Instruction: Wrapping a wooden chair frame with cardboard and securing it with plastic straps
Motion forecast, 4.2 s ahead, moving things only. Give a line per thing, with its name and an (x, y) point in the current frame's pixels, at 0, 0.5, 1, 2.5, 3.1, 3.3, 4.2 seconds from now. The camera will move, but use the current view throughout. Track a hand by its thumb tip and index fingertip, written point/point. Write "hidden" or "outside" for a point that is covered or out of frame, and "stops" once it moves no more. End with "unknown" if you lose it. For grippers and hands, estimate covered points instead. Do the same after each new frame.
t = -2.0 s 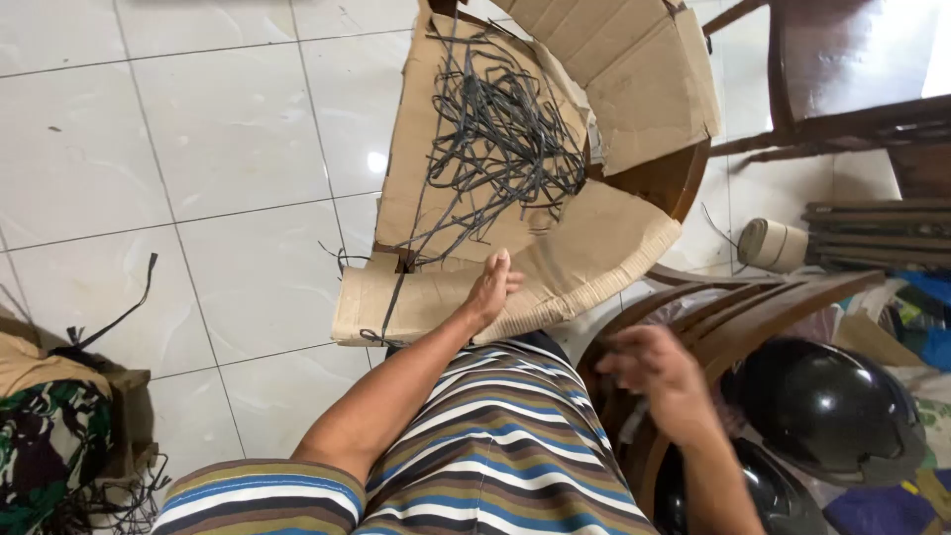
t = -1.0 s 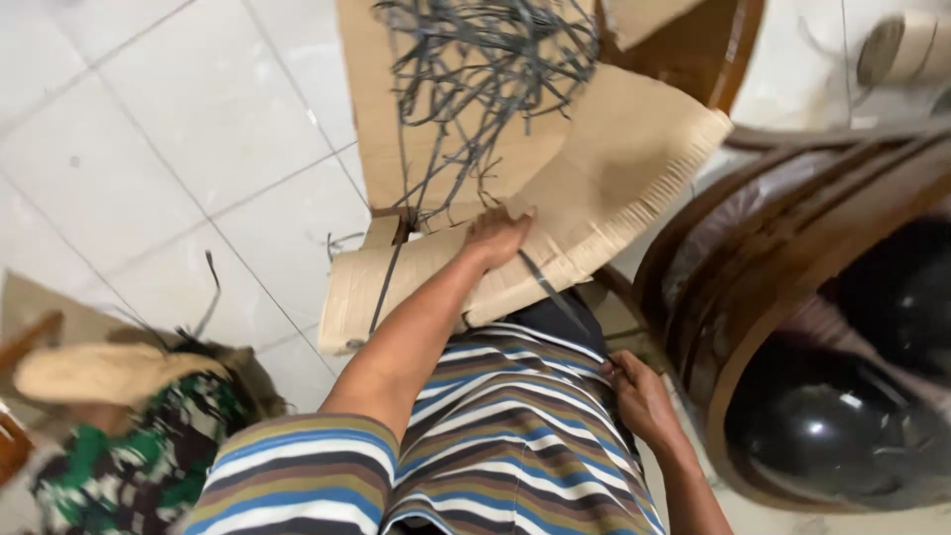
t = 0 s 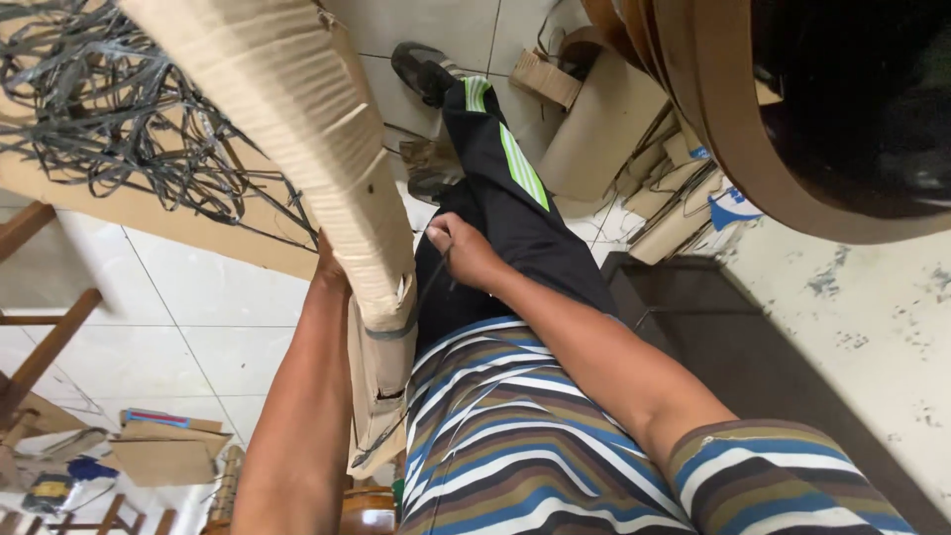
black plastic strap: (404, 325) (409, 326) (433, 286) (424, 320) (416, 343) (412, 349) (388, 360)
left hand: (376, 181)/(397, 196) (379, 178)/(398, 189) (388, 264)/(393, 227) (416, 337)/(415, 327) (403, 342)/(406, 344) (394, 346)/(402, 344) (410, 357)/(409, 360)
right hand: (428, 234)/(430, 227) (426, 252)/(419, 244) (466, 235)/(482, 256) (448, 324)/(457, 324) (434, 369)/(451, 374) (426, 381)/(445, 385) (383, 393)/(391, 356)

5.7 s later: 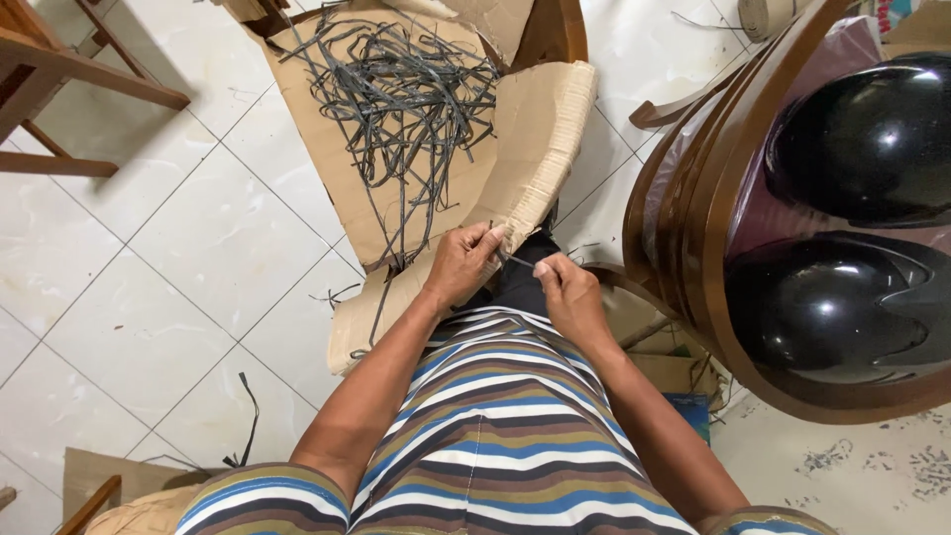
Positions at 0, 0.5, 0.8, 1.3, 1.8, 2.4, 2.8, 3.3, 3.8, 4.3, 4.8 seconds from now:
black plastic strap: (513, 257) (503, 241) (506, 248) (500, 241) (498, 244) (500, 252) (491, 241) (498, 238) (512, 244) (524, 244) (529, 260)
left hand: (502, 230)/(496, 259) (501, 229)/(494, 258) (505, 226)/(498, 255) (501, 226)/(495, 254) (508, 222)/(497, 245) (489, 247)/(481, 240) (498, 260)/(491, 262) (465, 241)/(461, 245) (494, 221)/(493, 235) (526, 232)/(519, 246) (523, 263)/(524, 257)
right hand: (542, 269)/(538, 275) (515, 247)/(518, 247) (588, 250)/(588, 245) (498, 255)/(506, 219) (495, 252)/(498, 242) (509, 261)/(503, 263) (509, 264)/(507, 262) (528, 254)/(532, 259) (532, 255)/(530, 259) (527, 257)/(530, 263) (552, 271)/(549, 281)

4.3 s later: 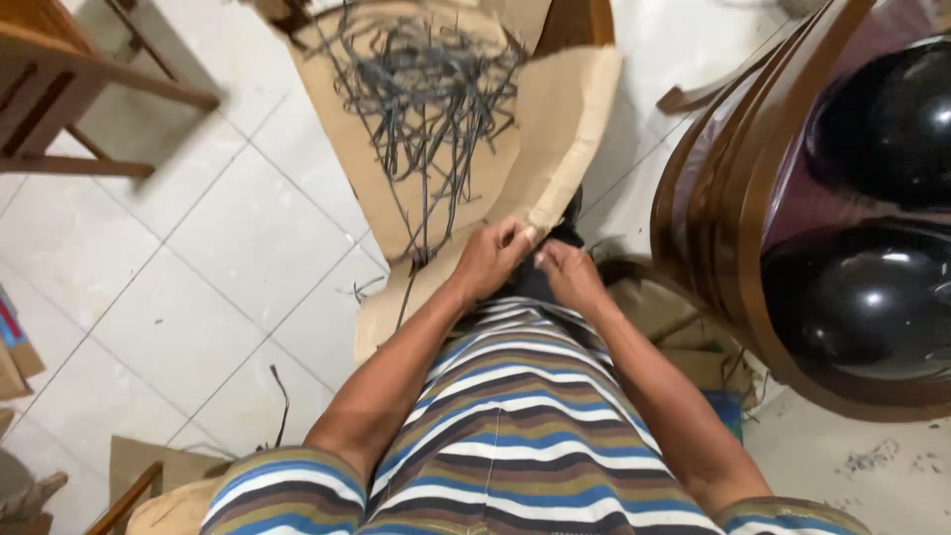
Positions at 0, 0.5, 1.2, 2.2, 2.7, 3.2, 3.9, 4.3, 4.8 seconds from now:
black plastic strap: (532, 247) (537, 263) (521, 242) (505, 225) (511, 235) (514, 239) (511, 232) (510, 237) (505, 255)
left hand: (533, 235)/(526, 249) (531, 266)/(532, 260) (527, 257)/(520, 255) (509, 227)/(505, 231) (504, 251)/(500, 216) (505, 254)/(507, 226) (509, 243)/(509, 240) (512, 248)/(506, 242) (488, 259)/(477, 265)
right hand: (536, 260)/(539, 265) (560, 273)/(558, 283) (540, 246)/(527, 230) (508, 249)/(512, 242) (521, 248)/(510, 243) (517, 247)/(520, 247) (518, 248)/(516, 250) (515, 244)/(515, 248) (528, 246)/(534, 258)

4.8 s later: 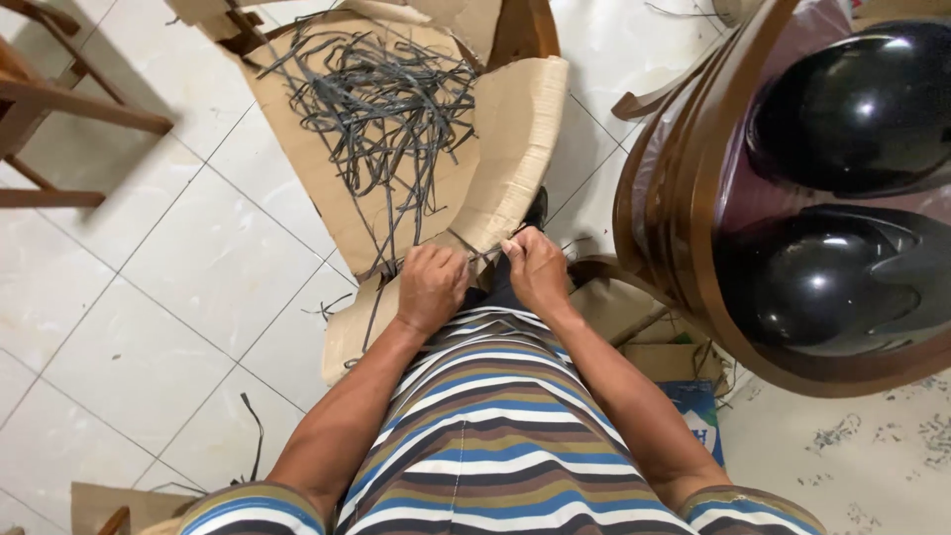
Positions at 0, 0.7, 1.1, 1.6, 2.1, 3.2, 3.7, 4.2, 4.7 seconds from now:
black plastic strap: (483, 256) (496, 205) stops
left hand: (468, 261)/(458, 268) (486, 260)/(470, 214) (480, 246)/(460, 210) (521, 240)/(501, 198) (482, 217)/(462, 192) (520, 154)/(498, 133) (691, 114)/(714, 95) (802, 5)/outside outside
right hand: (506, 245)/(514, 256) (607, 387)/(604, 394) (585, 348)/(580, 326) (576, 332)/(570, 319) (608, 303)/(597, 301) (598, 293)/(605, 290) (639, 294)/(633, 293) (682, 267)/(671, 268) (742, 241)/(731, 248)

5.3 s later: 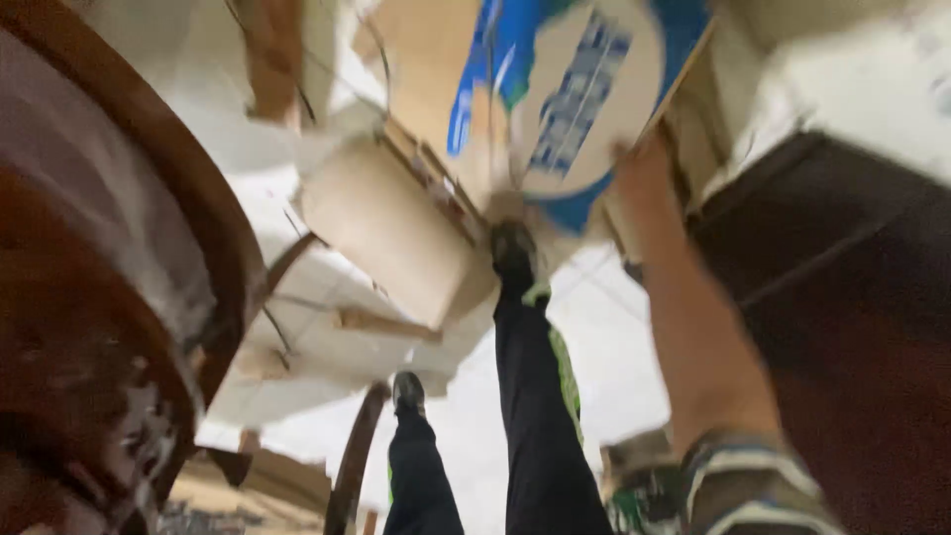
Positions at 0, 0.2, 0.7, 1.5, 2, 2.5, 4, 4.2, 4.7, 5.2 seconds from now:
large cardboard sheet with blue AQUA print: (580, 97) (579, 178) (569, 362) (517, 450) (507, 509) outside hidden hidden hidden hidden
left hand: (146, 421)/(64, 433) (162, 442)/(69, 466) (506, 458)/(451, 371) (452, 404)/(468, 412) (428, 432)/(444, 418) (455, 456)/(465, 441) outside outside outside outside
right hand: (618, 151)/(621, 152) (579, 271)/(580, 290) (587, 441)/(575, 444) outside/(573, 496) (614, 455)/(646, 423) (695, 439)/(678, 430) outside outside outside outside

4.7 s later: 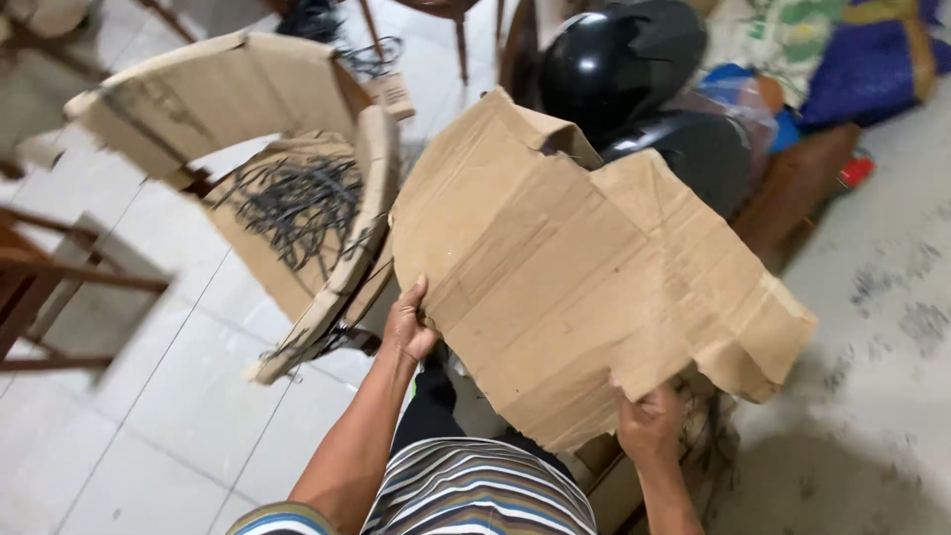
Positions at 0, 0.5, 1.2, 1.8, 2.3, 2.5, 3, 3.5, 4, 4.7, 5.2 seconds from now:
large cardboard sheet with blue AQUA print: (572, 275) (486, 242) (556, 303) (611, 301) (666, 297) (670, 291) (706, 283) (785, 341) (815, 323) (576, 243) (365, 248)
smaller torn cardboard piece: hidden hidden hidden hidden hidden hidden (527, 197) (450, 186) (507, 240) hidden hidden
left hand: (420, 281)/(432, 282) (357, 286)/(364, 268) (273, 224)/(273, 189) (454, 189)/(448, 178) (527, 182)/(498, 214) (527, 165)/(499, 217) (517, 155)/(515, 172) (403, 144)/(406, 145) (499, 281)/(508, 284) (445, 274)/(455, 272) (235, 297)/(248, 290)
right hand: (616, 389)/(624, 377) (625, 399)/(621, 353) (653, 377)/(648, 378) (695, 360)/(690, 346) (741, 301)/(726, 323) (738, 302)/(722, 323) (763, 316)/(746, 325) (891, 402)/(904, 373) (917, 364)/(890, 390) (685, 333)/(684, 292) (514, 278)/(515, 254)

